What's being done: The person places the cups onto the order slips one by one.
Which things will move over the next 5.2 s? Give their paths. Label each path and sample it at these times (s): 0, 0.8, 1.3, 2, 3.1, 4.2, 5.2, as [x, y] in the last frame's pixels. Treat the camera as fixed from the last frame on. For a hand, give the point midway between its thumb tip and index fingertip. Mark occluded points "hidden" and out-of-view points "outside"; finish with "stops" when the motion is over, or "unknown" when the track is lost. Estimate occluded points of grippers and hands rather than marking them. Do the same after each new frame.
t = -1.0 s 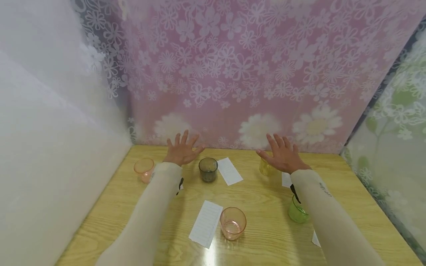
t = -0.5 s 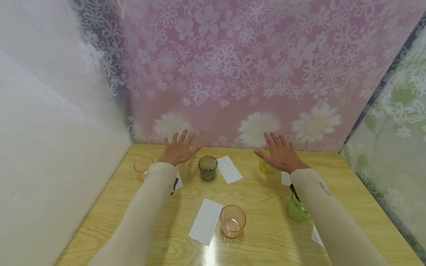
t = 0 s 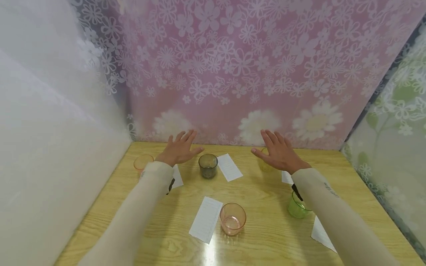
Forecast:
left hand: [204, 139] [208, 149] [212, 158] [214, 170] [214, 193] [209, 213] [207, 216]
right hand: [261, 141] [259, 148] [257, 154] [255, 166] [252, 186] [240, 214] [237, 215]

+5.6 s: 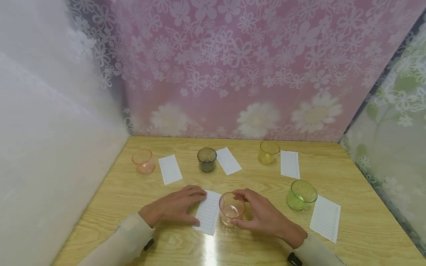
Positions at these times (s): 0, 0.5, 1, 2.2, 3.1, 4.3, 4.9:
pink transparent cup: [232, 209] [228, 205] [224, 206] [225, 207] [220, 207] stops
white order slip: [208, 213] [213, 215] [221, 220] [225, 222] [224, 225] stops
left hand: [208, 209] [215, 211] [221, 214] [223, 213] [203, 189] [166, 151] [155, 143]
right hand: [236, 205] [233, 203] [230, 205] [230, 205] [226, 172] [190, 141] [179, 136]

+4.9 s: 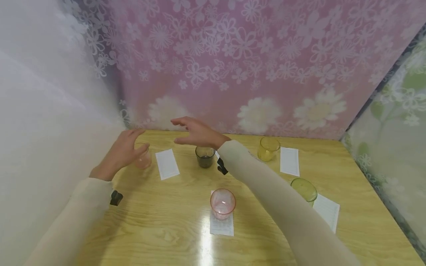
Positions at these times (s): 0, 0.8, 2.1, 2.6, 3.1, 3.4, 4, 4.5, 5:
peach-pink transparent cup: [142, 157] [142, 157] [142, 157] [142, 157] [138, 155] [138, 155] [146, 152] [153, 153] [156, 158]
white order slip: [167, 164] [167, 164] [167, 164] [167, 164] [164, 165] [165, 165] [164, 168] [162, 173] [159, 177]
left hand: [151, 138] [149, 139] [149, 147] [148, 148] [147, 148] [148, 148] [156, 145] [164, 147] [166, 152]
right hand: [177, 131] [174, 140] [172, 157] [174, 159] [174, 162] [173, 163] [174, 168] [173, 170] [171, 172]

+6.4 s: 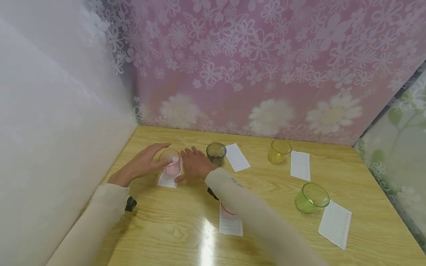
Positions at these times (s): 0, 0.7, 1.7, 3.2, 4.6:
left hand: [176, 151] [186, 144] [209, 145] [220, 151] [221, 151]
right hand: [183, 165] [190, 147] [229, 131] [244, 151] [246, 154]

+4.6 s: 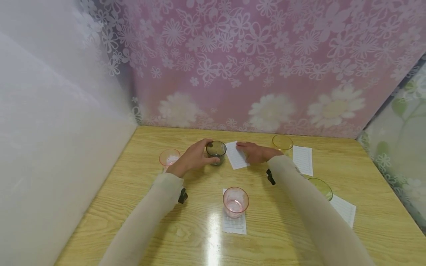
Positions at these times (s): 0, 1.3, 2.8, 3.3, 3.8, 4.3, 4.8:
dark gray transparent cup: [216, 152] [225, 153] [237, 158] [237, 160] [238, 160] [243, 162] [243, 162]
white order slip: [236, 155] [237, 164] [233, 172] stops
left hand: [221, 149] [229, 149] [239, 153] [240, 155] [240, 154] [240, 145] [259, 142]
right hand: [246, 151] [244, 160] [246, 167] [246, 167] [246, 164] [254, 150] [274, 142]

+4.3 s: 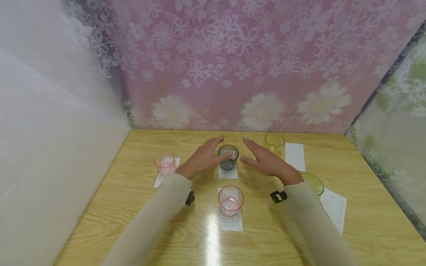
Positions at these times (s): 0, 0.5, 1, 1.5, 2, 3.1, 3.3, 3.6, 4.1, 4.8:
white order slip: [334, 208] [334, 208] [334, 208] [334, 208] [334, 208] [334, 208] [342, 213] [341, 213] [339, 215] [338, 214]
left hand: [233, 144] [251, 141] [274, 144] [290, 155] [312, 174] [317, 185] [316, 186] [316, 187] [315, 185] [313, 183]
right hand: [246, 149] [265, 139] [299, 146] [327, 168] [334, 186] [343, 208] [342, 209] [343, 209] [340, 208] [337, 210]

